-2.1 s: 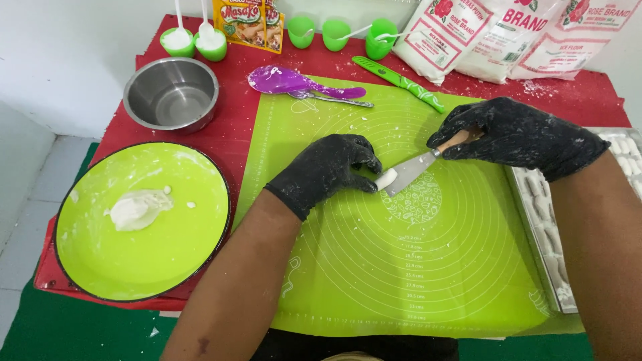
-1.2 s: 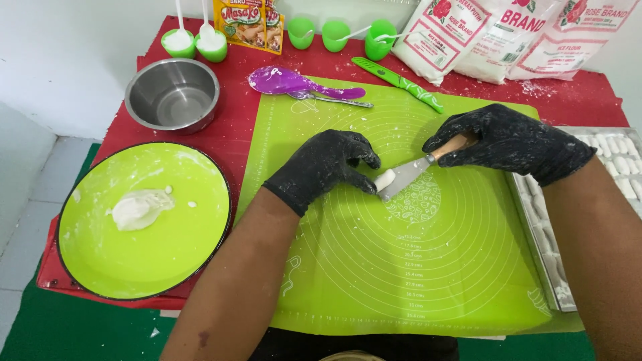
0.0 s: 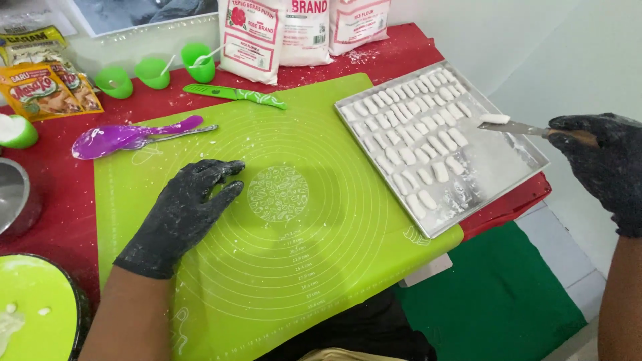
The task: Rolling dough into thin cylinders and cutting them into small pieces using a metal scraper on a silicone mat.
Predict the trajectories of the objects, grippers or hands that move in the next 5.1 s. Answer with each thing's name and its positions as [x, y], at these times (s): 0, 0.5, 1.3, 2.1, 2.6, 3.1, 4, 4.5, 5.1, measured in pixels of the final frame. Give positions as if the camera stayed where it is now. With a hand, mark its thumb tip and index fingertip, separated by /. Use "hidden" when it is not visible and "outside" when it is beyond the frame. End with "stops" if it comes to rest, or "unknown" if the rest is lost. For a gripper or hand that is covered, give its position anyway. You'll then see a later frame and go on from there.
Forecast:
metal scraper with wooden handle: [540, 131] [500, 115] [463, 160] [476, 135] [471, 138] [471, 139] [469, 124] [438, 95] [430, 88]
short white dough cylinder: [495, 118] [457, 91] [446, 108] [470, 90] [471, 90] [473, 89] [487, 77] [476, 97] [470, 99]
left hand: [238, 186]/[242, 165] [265, 166]/[270, 149] [466, 157]/[482, 145] [481, 127]/[473, 144] [483, 126]/[471, 137] [481, 127]/[466, 134] [472, 112]/[464, 130] [451, 75]/[444, 91] [444, 66]/[438, 83]
right hand: [553, 130]/[555, 124] [515, 127]/[520, 112] [516, 174]/[507, 147] [467, 99]/[474, 77] [469, 95]/[475, 78] [472, 83]/[483, 74] [491, 86]/[490, 70] [477, 97]/[474, 87] [482, 94]/[473, 92]

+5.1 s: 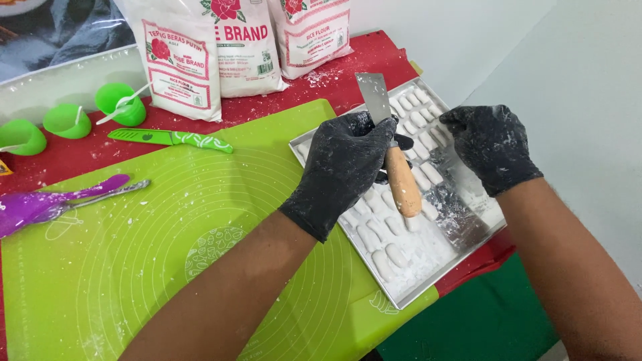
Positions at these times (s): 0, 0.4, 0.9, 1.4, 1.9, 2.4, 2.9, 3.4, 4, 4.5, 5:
metal scraper with wooden handle: [389, 141] [387, 141] [387, 141] [382, 142] [377, 143] [356, 145] [236, 216] [161, 215] [212, 183] [180, 219] [180, 219]
left hand: [403, 118]/[399, 134] [391, 123]/[395, 141] [392, 122]/[398, 139] [386, 124]/[393, 137] [380, 125]/[391, 136] [359, 130]/[371, 131] [236, 216]/[233, 229] outside/[11, 311] outside outside outside
right hand: [458, 123]/[449, 119] [457, 122]/[448, 118] [464, 123]/[454, 117] [457, 131]/[457, 124] [456, 134]/[456, 132] [502, 114]/[493, 94] [238, 261]/[240, 205] [174, 223]/[174, 205] [218, 190]/[224, 181] outside outside

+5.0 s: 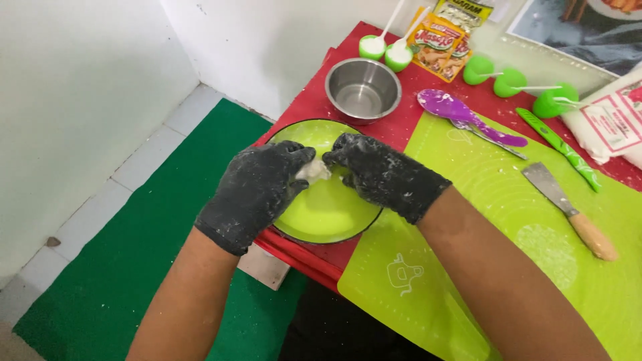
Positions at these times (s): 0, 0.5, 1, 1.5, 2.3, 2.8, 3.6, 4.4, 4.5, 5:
lime green plate with dark rim: [321, 182] [321, 182] [321, 182] [321, 182] [321, 182] [321, 182] [326, 197] [321, 184] stops
left hand: [308, 181]/[316, 156] [310, 178]/[314, 159] [322, 177]/[321, 162] [314, 169]/[316, 163] [319, 180]/[317, 161] [320, 168]/[319, 157] [324, 177]/[317, 139] [315, 161]/[305, 137] stops
right hand: [339, 179]/[329, 156] [333, 163]/[332, 159] [319, 176]/[318, 158] [332, 166]/[327, 166] [339, 167]/[335, 156] [343, 186]/[334, 165] [354, 206]/[340, 183] [353, 183]/[346, 156] [352, 196]/[341, 171] [350, 191]/[342, 173]

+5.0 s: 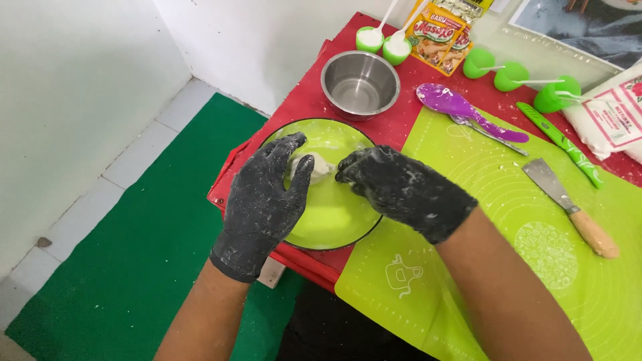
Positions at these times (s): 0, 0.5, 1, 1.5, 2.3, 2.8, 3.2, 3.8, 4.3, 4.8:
small white dough piece: hidden hidden [340, 175] [361, 166] [533, 177] [569, 197] [586, 206] [605, 213] outside [582, 254]
left hand: [311, 158]/[303, 137] [311, 157]/[304, 137] [310, 153]/[302, 136] [309, 151]/[302, 131] [495, 175]/[512, 164] [609, 198]/[594, 183] [582, 219]/[566, 208] [578, 200]/[584, 194] [570, 173]/[575, 179] [533, 149]/[545, 147]
right hand: [348, 189]/[340, 170] [351, 190]/[346, 166] [346, 211]/[338, 181] [350, 184]/[341, 157] [553, 193]/[545, 158] [592, 209]/[630, 187] [566, 215]/[593, 189] [609, 218]/[628, 200] outside [567, 242]/[561, 219]

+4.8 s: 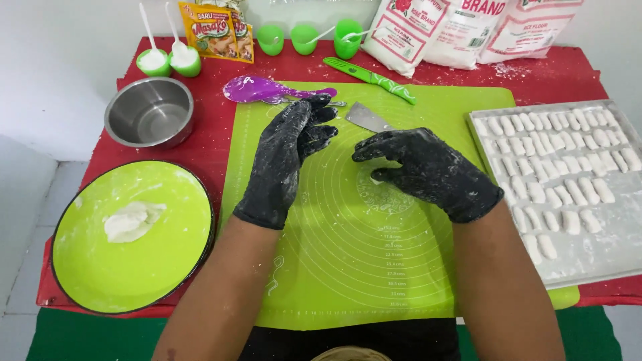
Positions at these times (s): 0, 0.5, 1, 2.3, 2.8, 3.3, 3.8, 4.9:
small white dough piece: [377, 179] [361, 177] [366, 178] [354, 187] [353, 182] [352, 177] [351, 171] [369, 156]
left hand: [306, 106]/[324, 97] [304, 107]/[325, 97] [305, 106]/[326, 100] [345, 146]/[339, 153] [336, 144]/[331, 153] [334, 136]/[333, 141] [285, 107]/[293, 83] [365, 157]/[369, 139]
right hand: [366, 174]/[355, 156] [362, 177]/[348, 166] [363, 180]/[352, 166] [350, 188]/[348, 162] [352, 219]/[338, 185] [354, 235]/[345, 184] [321, 133]/[312, 98] [365, 153]/[361, 137]

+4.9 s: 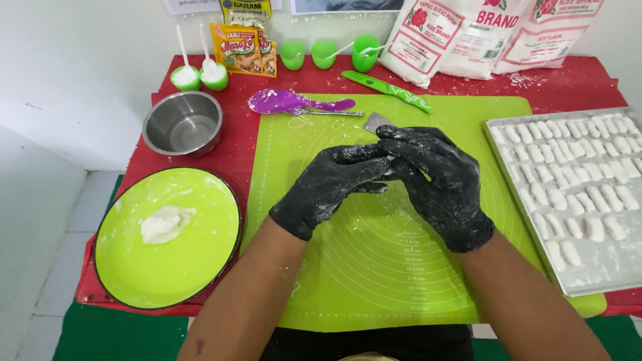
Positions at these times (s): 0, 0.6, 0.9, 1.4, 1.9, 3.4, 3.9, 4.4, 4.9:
small white dough piece: [389, 163] [387, 165] [388, 166] [389, 167] [390, 167] [395, 169] [435, 138] [427, 152] [411, 166]
left hand: [385, 165]/[388, 147] [380, 157]/[384, 146] [383, 167]/[387, 152] [384, 165]/[387, 151] [387, 166]/[389, 149] [389, 170]/[392, 148] [364, 136]/[381, 136] [345, 128]/[367, 122] [344, 123]/[367, 121]
right hand: [387, 159]/[384, 145] [381, 169]/[383, 149] [384, 174]/[390, 155] [384, 177]/[391, 149] [382, 176]/[389, 149] [390, 180]/[393, 158] [429, 142]/[426, 126] [423, 155]/[407, 133] [453, 126]/[450, 163]

